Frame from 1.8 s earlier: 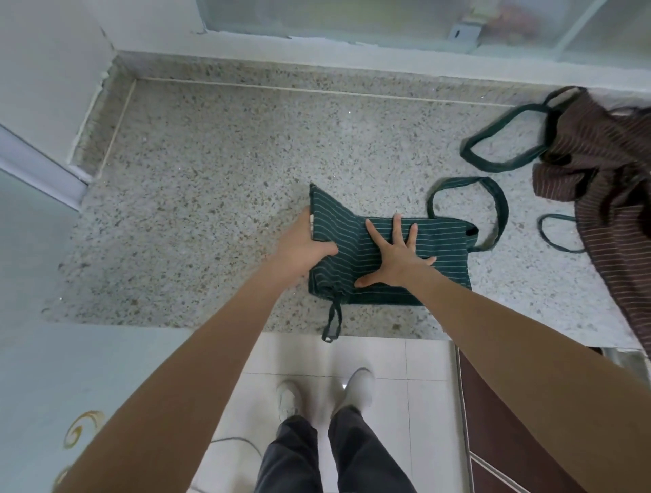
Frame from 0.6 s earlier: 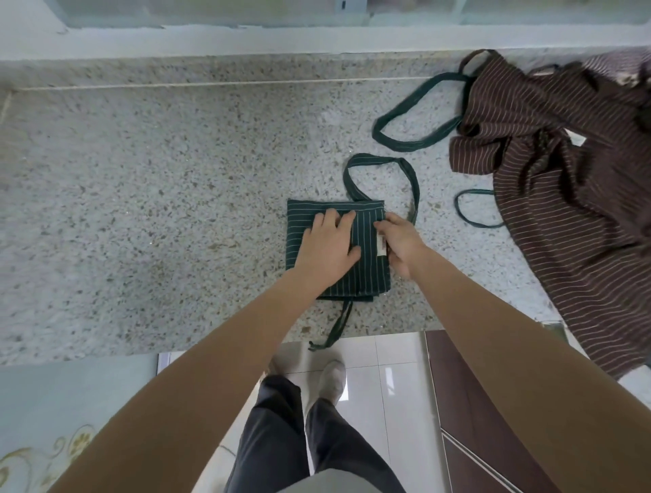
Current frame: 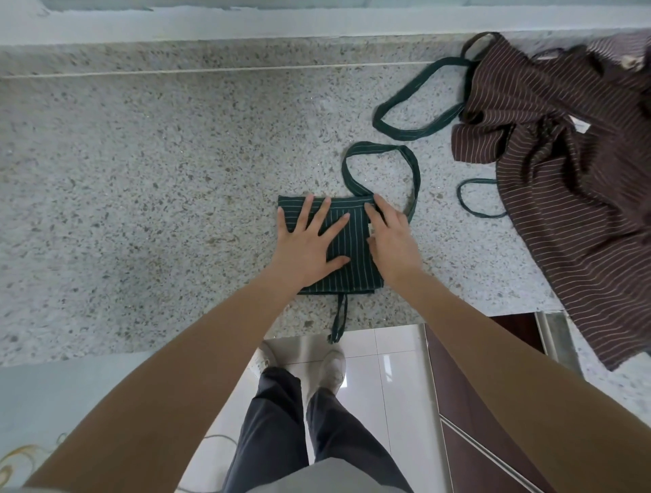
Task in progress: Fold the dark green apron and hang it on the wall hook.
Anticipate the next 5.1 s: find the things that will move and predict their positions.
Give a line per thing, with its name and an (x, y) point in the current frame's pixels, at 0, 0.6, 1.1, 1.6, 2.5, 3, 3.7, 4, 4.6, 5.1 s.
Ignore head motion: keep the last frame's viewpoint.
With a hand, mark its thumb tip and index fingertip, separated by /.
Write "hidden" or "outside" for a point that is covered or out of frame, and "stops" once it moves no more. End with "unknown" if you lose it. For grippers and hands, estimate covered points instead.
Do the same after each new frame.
dark green striped apron: (331, 246) (326, 249) (323, 251) (323, 252) (347, 250) (352, 250) stops
left hand: (350, 256)/(347, 209) (318, 289)/(310, 216) (316, 300)/(306, 214) (307, 277)/(279, 216) (353, 263)/(326, 194) (365, 266)/(364, 212) (360, 285)/(346, 203) (346, 245)/(331, 230) (348, 225)/(343, 210) (348, 228)/(350, 209)
right hand: (375, 236)/(370, 199) (357, 280)/(379, 204) (351, 300)/(352, 210) (341, 291)/(332, 211) (362, 207)/(353, 200) (370, 239)/(366, 198) (360, 286)/(361, 210) (360, 286)/(361, 209) (360, 282)/(366, 210) (369, 260)/(359, 253)

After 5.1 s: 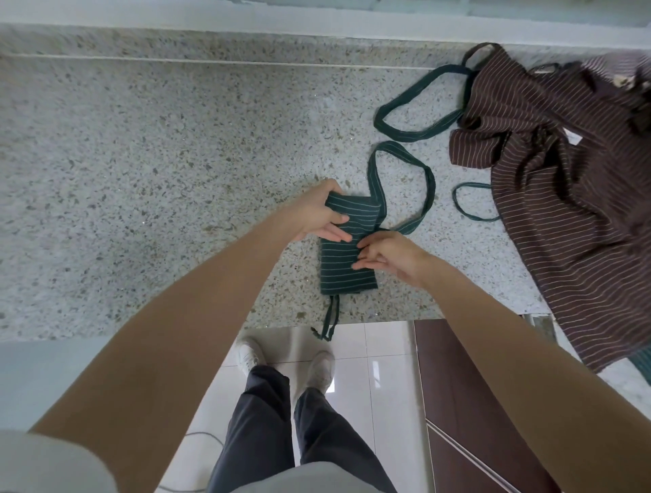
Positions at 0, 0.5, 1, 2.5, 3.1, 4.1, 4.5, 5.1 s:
dark green striped apron: (349, 245) (353, 264) (349, 268) (346, 269) (357, 229) (361, 208) (363, 229) (361, 190)
left hand: (346, 221)/(348, 203) (340, 262)/(342, 257) (332, 261)/(346, 259) (340, 283)/(325, 236) (351, 247)/(336, 209) (364, 182)/(364, 174) (372, 191)/(363, 185) (369, 199)/(357, 163)
right hand: (365, 254)/(355, 247) (363, 220)/(357, 241) (358, 259)/(351, 253) (346, 266)/(346, 235) (359, 247)/(366, 215) (368, 221)/(371, 205) (369, 240)/(363, 226) (366, 187)/(379, 161)

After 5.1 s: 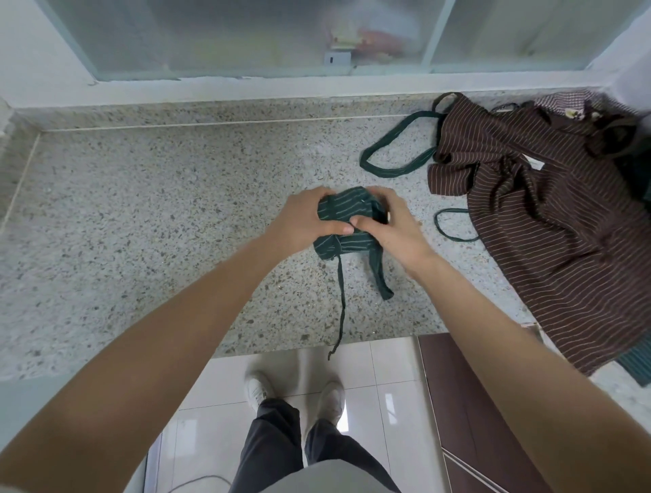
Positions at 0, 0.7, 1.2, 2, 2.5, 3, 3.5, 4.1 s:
dark green striped apron: (348, 222) (354, 242) (350, 242) (346, 256) (336, 255) (340, 256) (330, 271) (322, 273)
left hand: (355, 229)/(344, 200) (355, 246)/(354, 223) (352, 252)/(345, 226) (349, 267)/(343, 240) (332, 272)/(334, 236) (339, 271)/(317, 224) (317, 280)/(312, 243) (307, 280)/(312, 245)
right hand: (352, 220)/(362, 197) (353, 257)/(351, 244) (362, 237)/(351, 233) (352, 238)/(348, 229) (395, 200)/(391, 193) (351, 234)/(354, 227) (329, 251)/(328, 257) (330, 248)/(328, 244)

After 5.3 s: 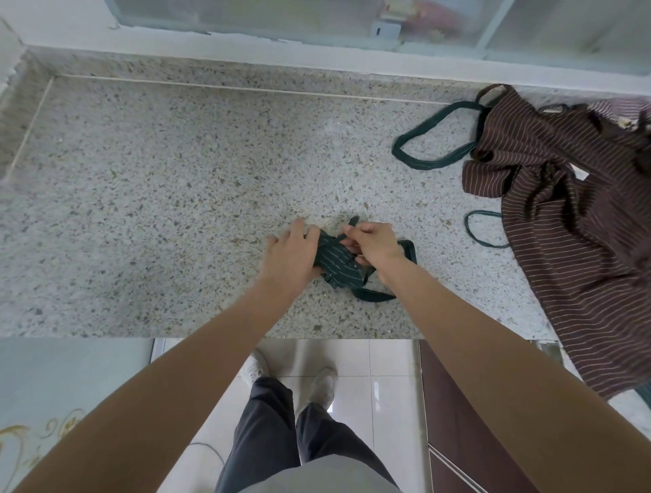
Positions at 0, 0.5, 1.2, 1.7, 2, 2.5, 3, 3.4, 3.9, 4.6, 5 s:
dark green striped apron: (338, 260) (329, 260) (337, 234) (332, 252) (328, 248) (330, 238) (331, 238) (332, 238) (325, 236) (325, 227) (318, 230)
left hand: (322, 266)/(310, 231) (313, 256)/(308, 279) (346, 261)/(331, 234) (320, 231)/(332, 233) (305, 242)/(315, 231) (319, 242)/(322, 222) (329, 226)/(324, 210) (331, 230)/(335, 217) (326, 228)/(322, 216) (321, 212)/(320, 218) (306, 209)/(304, 218)
right hand: (343, 224)/(342, 233) (350, 235)/(356, 251) (359, 220)/(357, 224) (340, 243)/(346, 248) (325, 247)/(346, 245) (335, 234)/(339, 237) (342, 222)/(339, 219) (338, 211)/(335, 219) (332, 231)/(333, 227) (332, 209)/(331, 211) (342, 209)/(345, 211)

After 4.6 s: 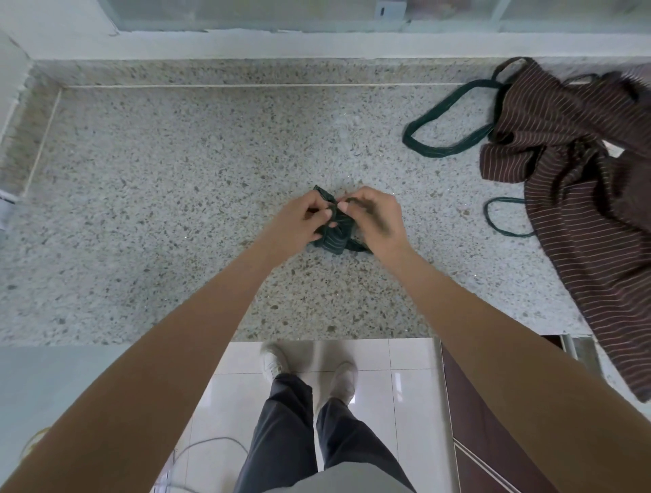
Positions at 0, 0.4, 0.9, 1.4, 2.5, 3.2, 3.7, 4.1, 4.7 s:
dark green striped apron: (334, 226) (326, 229) (328, 223) (336, 232) (335, 240) (332, 227) (330, 231) (315, 235) (239, 262)
left hand: (328, 210)/(328, 217) (313, 208)/(311, 217) (301, 215)/(300, 229) (324, 216)/(321, 224) (340, 231)/(337, 225) (318, 223)/(318, 224) (313, 232)/(312, 238) (290, 230)/(291, 239) (236, 131)/(237, 132)
right hand: (340, 206)/(339, 208) (351, 205)/(354, 208) (368, 218)/(369, 217) (332, 218)/(321, 221) (346, 225)/(351, 219) (350, 217)/(352, 221) (362, 240)/(361, 226) (349, 230)/(351, 232) (320, 163)/(310, 153)

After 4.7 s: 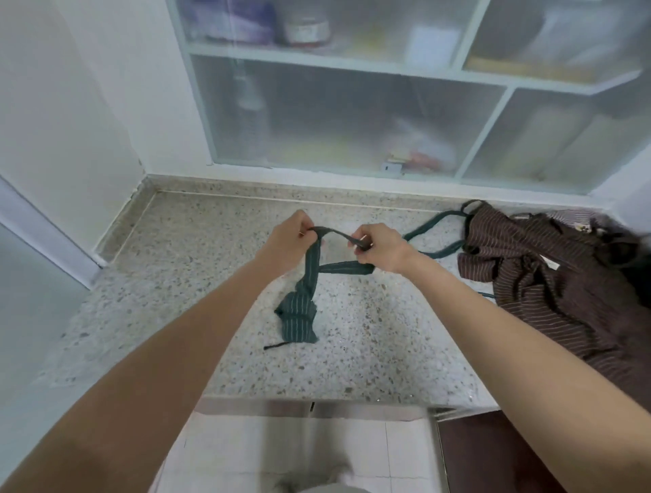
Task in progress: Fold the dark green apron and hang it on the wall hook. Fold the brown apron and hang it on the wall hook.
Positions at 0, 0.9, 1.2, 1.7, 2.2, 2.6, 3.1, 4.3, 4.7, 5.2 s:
dark green striped apron: (298, 315) (472, 294) outside outside outside outside outside outside outside outside
left hand: (310, 232)/(313, 233) (649, 83)/outside outside unknown
right hand: (358, 254)/(351, 248) outside outside unknown

